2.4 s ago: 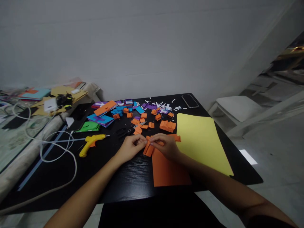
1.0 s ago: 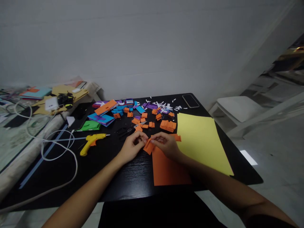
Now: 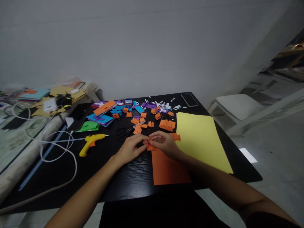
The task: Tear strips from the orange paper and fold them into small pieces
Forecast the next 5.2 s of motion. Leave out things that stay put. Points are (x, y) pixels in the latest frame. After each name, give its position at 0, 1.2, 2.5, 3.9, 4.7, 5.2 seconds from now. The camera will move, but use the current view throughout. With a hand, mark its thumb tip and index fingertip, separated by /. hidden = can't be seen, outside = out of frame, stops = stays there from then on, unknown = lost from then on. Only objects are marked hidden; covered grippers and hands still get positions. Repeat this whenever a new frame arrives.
folded orange paper strip: (150, 146) (152, 147) (149, 148) (150, 152) (150, 153) (150, 151)
left hand: (147, 144)/(150, 140) (150, 148)/(148, 146) (146, 146)/(146, 146) (143, 149)/(147, 150) (142, 149)/(146, 151) (143, 153)/(148, 148)
right hand: (148, 143)/(150, 138) (151, 146)/(150, 142) (148, 144)/(148, 142) (147, 149)/(148, 146) (147, 151)/(147, 148) (147, 148)/(149, 144)

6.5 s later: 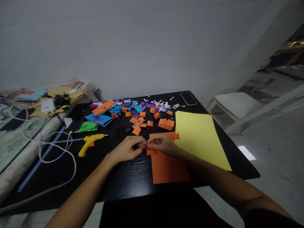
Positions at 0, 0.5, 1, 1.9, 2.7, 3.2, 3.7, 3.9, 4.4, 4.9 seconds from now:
left hand: (143, 147)/(146, 148) (141, 149)/(144, 150) (141, 147)/(146, 147) (141, 148)/(146, 150) (141, 149)/(145, 150) (142, 148)/(146, 149) (143, 140)/(144, 141) (144, 139)/(145, 141) (147, 139)/(147, 142) (150, 142)/(148, 144)
right hand: (146, 147)/(147, 145) (146, 148)/(147, 146) (148, 145)/(147, 141) (148, 143)/(147, 144) (147, 146)/(147, 147) (146, 147)/(148, 147) (147, 142)/(148, 141) (148, 142)/(147, 138) (148, 142)/(150, 139) (149, 144)/(150, 140)

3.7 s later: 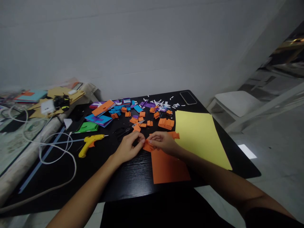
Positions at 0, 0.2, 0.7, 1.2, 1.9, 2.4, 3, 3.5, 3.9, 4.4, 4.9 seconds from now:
left hand: (143, 140)/(144, 141) (144, 139)/(145, 141) (147, 139)/(147, 142) (150, 142)/(147, 144) (150, 142)/(145, 145) (146, 138)/(144, 139) stops

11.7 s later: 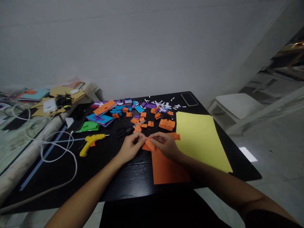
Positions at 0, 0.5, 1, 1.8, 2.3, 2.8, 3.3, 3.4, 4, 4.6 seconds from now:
left hand: (146, 138)/(146, 141) (144, 135)/(144, 140) (142, 143)/(145, 141) (143, 141)/(146, 141) (144, 142)/(147, 142) (144, 144)/(148, 143) (144, 144)/(147, 143) (144, 144)/(147, 143) (143, 143)/(146, 141) (142, 142)/(144, 141)
right hand: (149, 140)/(149, 139) (151, 139)/(150, 135) (151, 138)/(151, 136) (154, 142)/(148, 141) (149, 145)/(147, 145) (149, 147)/(151, 148) (147, 145)/(149, 148) (146, 146)/(150, 148) (147, 149)/(154, 150) (149, 150)/(153, 151)

